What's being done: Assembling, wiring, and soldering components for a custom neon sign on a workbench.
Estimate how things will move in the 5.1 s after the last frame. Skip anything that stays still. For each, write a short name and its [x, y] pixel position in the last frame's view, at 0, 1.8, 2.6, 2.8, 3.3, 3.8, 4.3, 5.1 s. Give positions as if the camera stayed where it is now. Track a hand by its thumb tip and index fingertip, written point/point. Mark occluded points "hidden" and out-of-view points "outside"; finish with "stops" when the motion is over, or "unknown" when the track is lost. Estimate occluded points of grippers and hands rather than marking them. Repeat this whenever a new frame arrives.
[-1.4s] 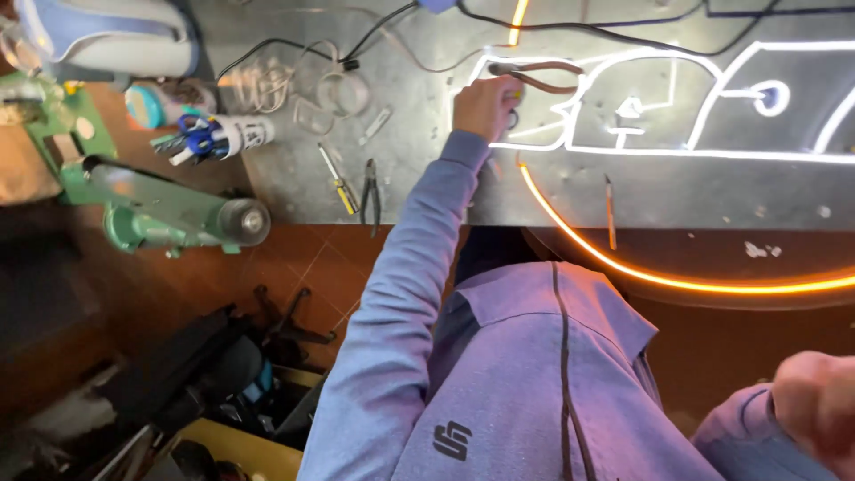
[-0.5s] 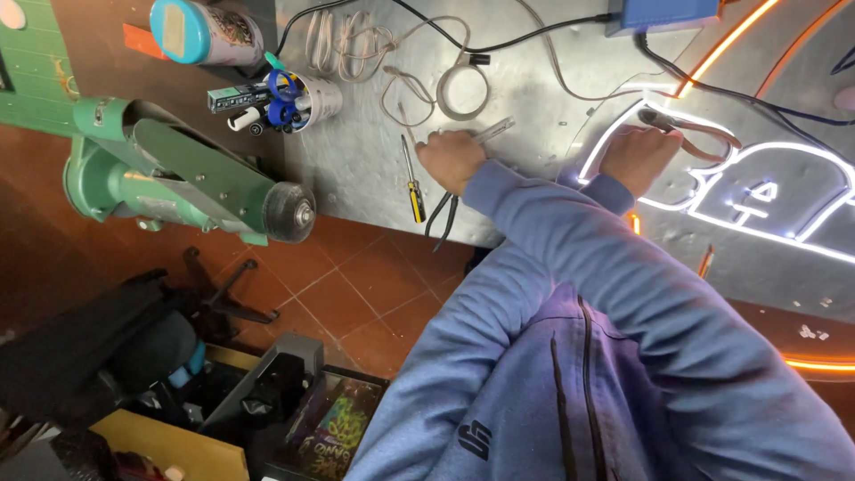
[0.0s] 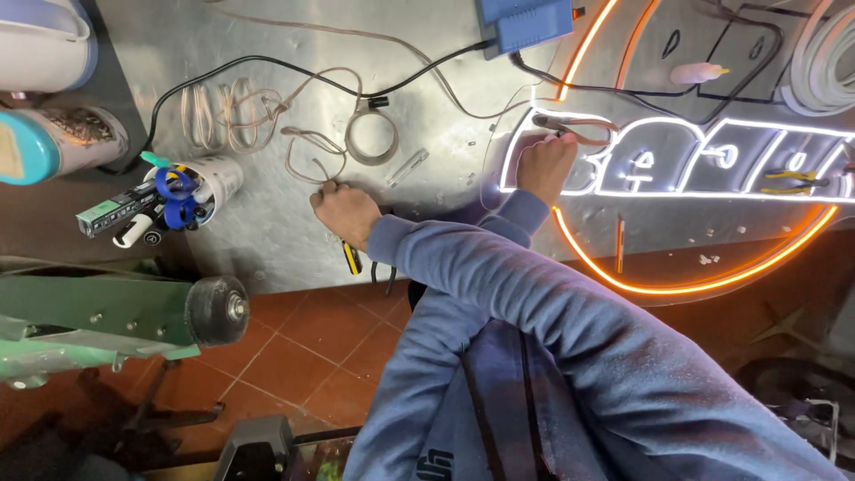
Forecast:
short piece of thin wire: [325, 183] [636, 133] [634, 131] [634, 131] [653, 128] [722, 243] [758, 272] [758, 272]
left hand: [559, 146]/[560, 147] [541, 159]/[548, 149] [567, 163]/[571, 152] [567, 162]/[570, 151] [567, 160]/[569, 150] [573, 158]/[572, 149] [574, 162]/[577, 153] [607, 168]/[614, 157]
right hand: [332, 202]/[329, 201] [573, 164]/[568, 148] [576, 135]/[574, 128] [576, 134]/[576, 125] [589, 145]/[585, 128] [639, 238]/[633, 233] [743, 237]/[740, 232] [702, 262]/[699, 257]

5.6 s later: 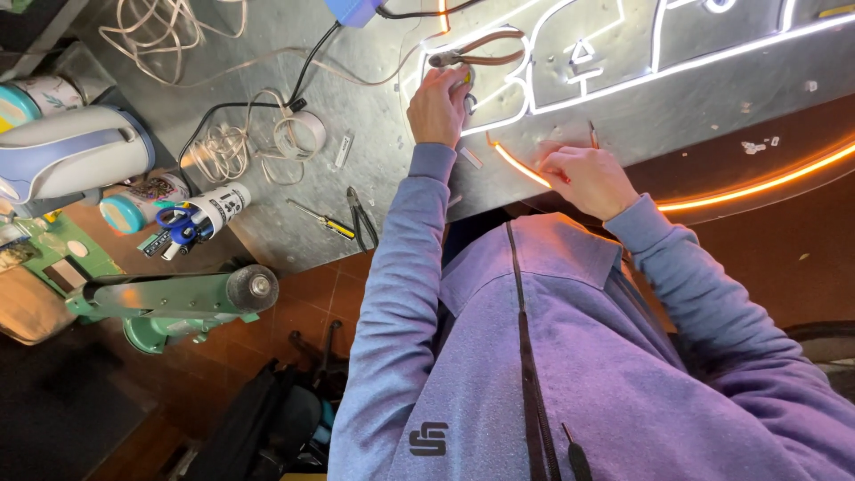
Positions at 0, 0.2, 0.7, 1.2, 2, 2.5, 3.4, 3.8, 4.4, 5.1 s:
short piece of thin wire: [545, 163] [549, 157] [517, 163] [513, 160] [535, 154] [543, 161] [425, 242] [399, 259] [388, 264] [441, 177]
left hand: [466, 87]/[466, 70] [464, 89]/[463, 70] [465, 89]/[461, 72] [460, 90]/[458, 73] [451, 101]/[451, 77] [412, 180]/[412, 168] [455, 223]/[460, 216] [435, 228]/[441, 230] [436, 235]/[434, 237] [397, 185]/[398, 177]
right hand: [549, 179]/[550, 173] [561, 166]/[561, 161] [535, 174]/[532, 165] [535, 173]/[533, 159] [562, 166]/[558, 157] [565, 170]/[570, 162] [475, 224]/[479, 218] [460, 232]/[468, 229] [448, 234]/[457, 235] [496, 156]/[502, 153]

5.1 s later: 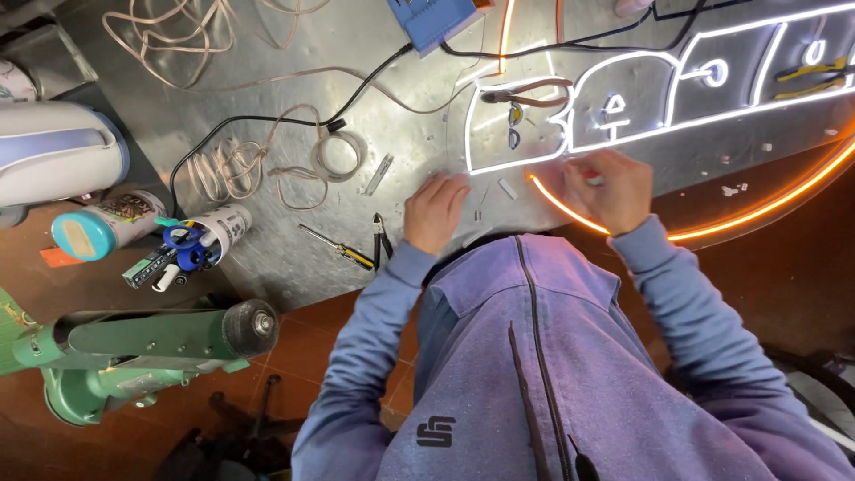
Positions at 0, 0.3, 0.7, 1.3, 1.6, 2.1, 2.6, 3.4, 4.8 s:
short piece of thin wire: [564, 166] [505, 150] [508, 92] [507, 85] [508, 86] [505, 86] [503, 88] [487, 167] [423, 277]
left hand: [469, 186]/[468, 180] [493, 143]/[495, 134] [490, 91]/[481, 93] [486, 90]/[484, 84] [485, 89]/[484, 82] [488, 90]/[485, 84] [488, 90]/[486, 85] [481, 168]/[478, 165] [380, 273]/[382, 272]
right hand: [568, 168]/[575, 166] [520, 158]/[522, 156] [532, 99]/[534, 97] [532, 90]/[535, 85] [531, 93]/[533, 90] [521, 101]/[524, 97] [513, 106]/[514, 99] [500, 174]/[501, 170] [423, 282]/[426, 274]

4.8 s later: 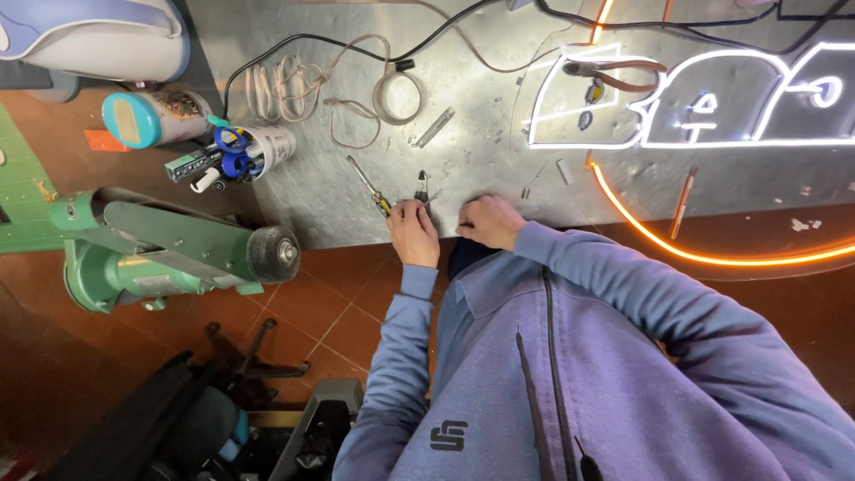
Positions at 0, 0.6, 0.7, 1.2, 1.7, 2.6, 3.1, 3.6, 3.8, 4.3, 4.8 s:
black-handled cutting pliers: [422, 195] [461, 165] [457, 158] [425, 160] stops
short piece of thin wire: [462, 224] [497, 165] [516, 145] [592, 36] outside outside outside outside outside outside outside
left hand: [422, 206]/[423, 206] [489, 155]/[495, 155] [510, 140]/[514, 141] [567, 55]/[564, 53] [589, 7]/[582, 9] outside outside outside outside outside outside
right hand: [461, 230]/[465, 223] [492, 170]/[499, 152] [522, 146]/[522, 144] [615, 28]/[612, 24] outside/[590, 2] outside outside outside outside outside outside

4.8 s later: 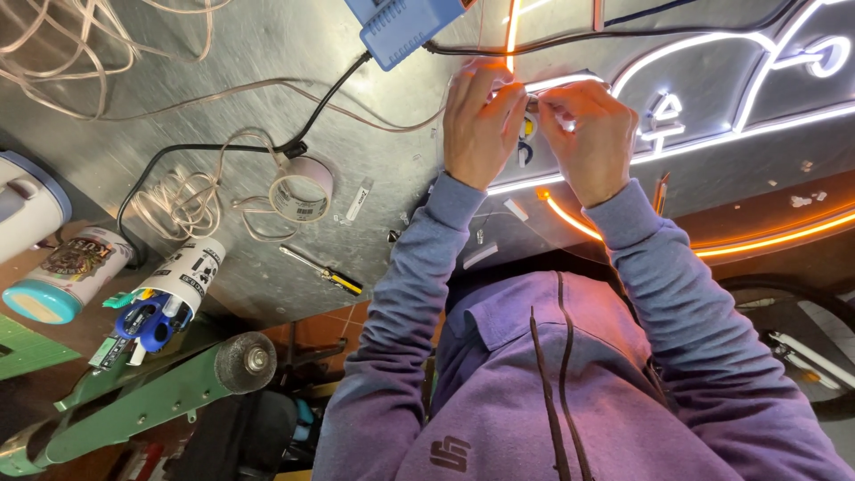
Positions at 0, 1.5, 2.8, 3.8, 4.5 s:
black-handled cutting pliers: [393, 237] [393, 237] [426, 243] [492, 258] [498, 248]
short piece of thin wire: [532, 96] [535, 119] [369, 314] [456, 297] [465, 284]
left hand: [522, 96]/[518, 93] [524, 112]/[524, 102] [374, 314]/[369, 311] [454, 301]/[452, 297] [464, 289]/[460, 282]
right hand: [542, 109]/[541, 98] [536, 144]/[537, 130] [422, 292]/[421, 274] [504, 339]/[485, 306] [498, 309]/[509, 304]

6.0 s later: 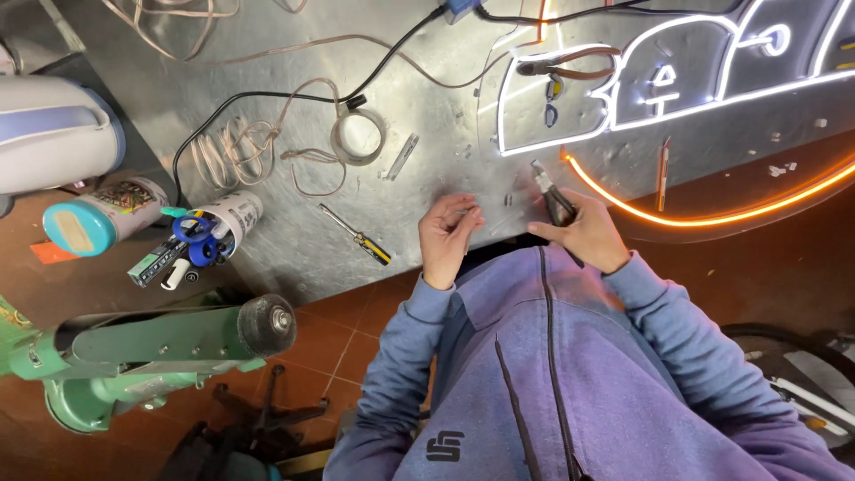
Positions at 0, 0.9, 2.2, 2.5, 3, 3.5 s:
black-handled cutting pliers: [553, 198] [703, 209] outside outside outside outside
short piece of thin wire: [477, 208] [684, 217] [836, 169] outside outside outside
left hand: [477, 210]/[472, 198] [689, 223]/[684, 222] outside/[852, 144] outside outside outside
right hand: [533, 225]/[541, 210] [687, 220]/[688, 225] outside/[849, 181] outside outside outside

